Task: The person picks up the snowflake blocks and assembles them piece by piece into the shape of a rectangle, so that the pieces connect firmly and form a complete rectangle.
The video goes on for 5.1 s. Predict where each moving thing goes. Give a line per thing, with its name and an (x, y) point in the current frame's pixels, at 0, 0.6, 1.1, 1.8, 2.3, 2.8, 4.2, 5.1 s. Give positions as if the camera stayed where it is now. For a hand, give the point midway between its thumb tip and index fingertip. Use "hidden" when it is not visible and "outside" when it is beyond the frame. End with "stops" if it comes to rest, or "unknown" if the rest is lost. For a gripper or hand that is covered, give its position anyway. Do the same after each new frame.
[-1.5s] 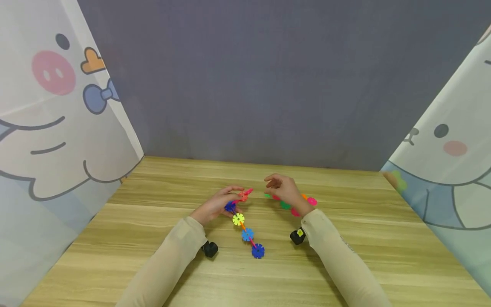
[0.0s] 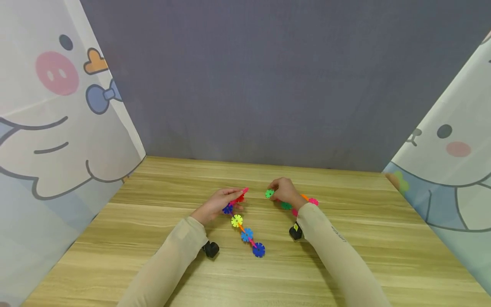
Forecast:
light green snowflake block: (269, 194) (268, 198) (263, 193) (256, 187) (254, 188) (253, 188) (249, 188) (247, 185)
right hand: (269, 198) (269, 199) (264, 193) (257, 187) (256, 187) (254, 187) (277, 199) (279, 201)

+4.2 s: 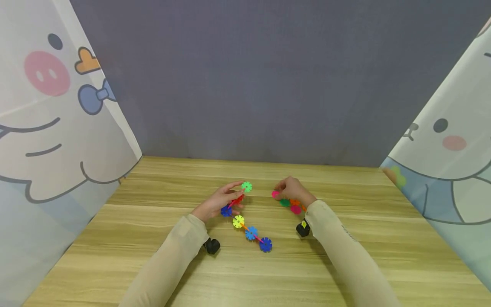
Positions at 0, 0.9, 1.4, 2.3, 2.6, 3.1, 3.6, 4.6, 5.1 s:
multicolored snowflake block assembly: (239, 222) (241, 219) (243, 217) (249, 217) stops
pink snowflake block: (275, 194) (276, 194) (272, 196) (258, 187) (253, 185) (253, 184) stops
right hand: (275, 197) (277, 199) (275, 198) (260, 193) (255, 190) (253, 188) stops

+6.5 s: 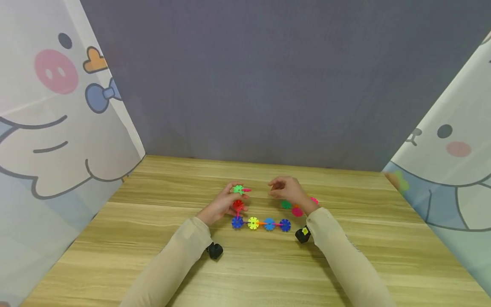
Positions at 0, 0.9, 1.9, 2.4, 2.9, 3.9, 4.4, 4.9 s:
teal green snowflake block: (286, 205) (286, 204) (286, 203) (283, 204) (273, 201) (260, 195) (261, 193) (258, 192)
right hand: (269, 192) (286, 208) (288, 208) (285, 205) (275, 202) (263, 196) stops

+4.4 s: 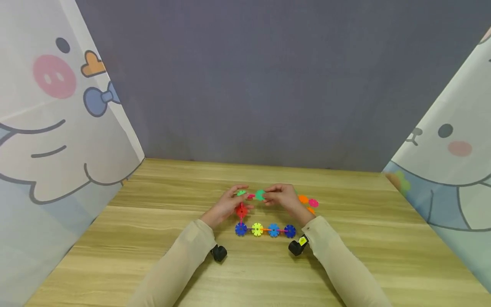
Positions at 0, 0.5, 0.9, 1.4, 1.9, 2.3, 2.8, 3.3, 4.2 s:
right hand: (262, 196) (259, 196) (258, 196) (258, 197) (258, 197) (258, 194) (258, 195) (258, 195) (283, 187)

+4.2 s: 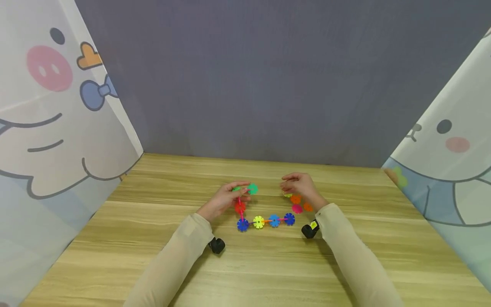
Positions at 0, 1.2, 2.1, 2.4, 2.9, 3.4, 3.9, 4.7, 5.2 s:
yellow snowflake block: (288, 195) (286, 193) (287, 193) (281, 194) (271, 191) (267, 192) stops
right hand: (283, 183) (288, 196) (287, 198) (284, 196) (274, 195) (270, 196) (268, 196) (265, 195) (267, 190)

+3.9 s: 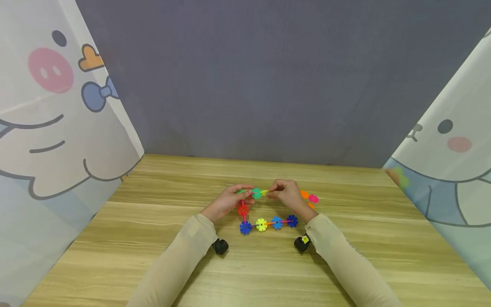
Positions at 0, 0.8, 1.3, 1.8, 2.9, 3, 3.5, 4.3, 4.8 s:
light green snowflake block: (241, 192) hidden hidden hidden hidden hidden (234, 200) stops
teal green snowflake block: (257, 194) (256, 193) (257, 192) (252, 191) (249, 189) (249, 189) (247, 193) stops
yellow snowflake block: (265, 192) (263, 192) (264, 190) (259, 189) (256, 187) (256, 187) (253, 190) stops
teal green snowflake block: hidden hidden hidden hidden (282, 184) (282, 184) (284, 188) (272, 192) (269, 191)
right hand: (268, 197) (265, 196) (267, 191) (281, 181) (282, 188) (283, 188) (285, 193) (273, 192) (270, 192)

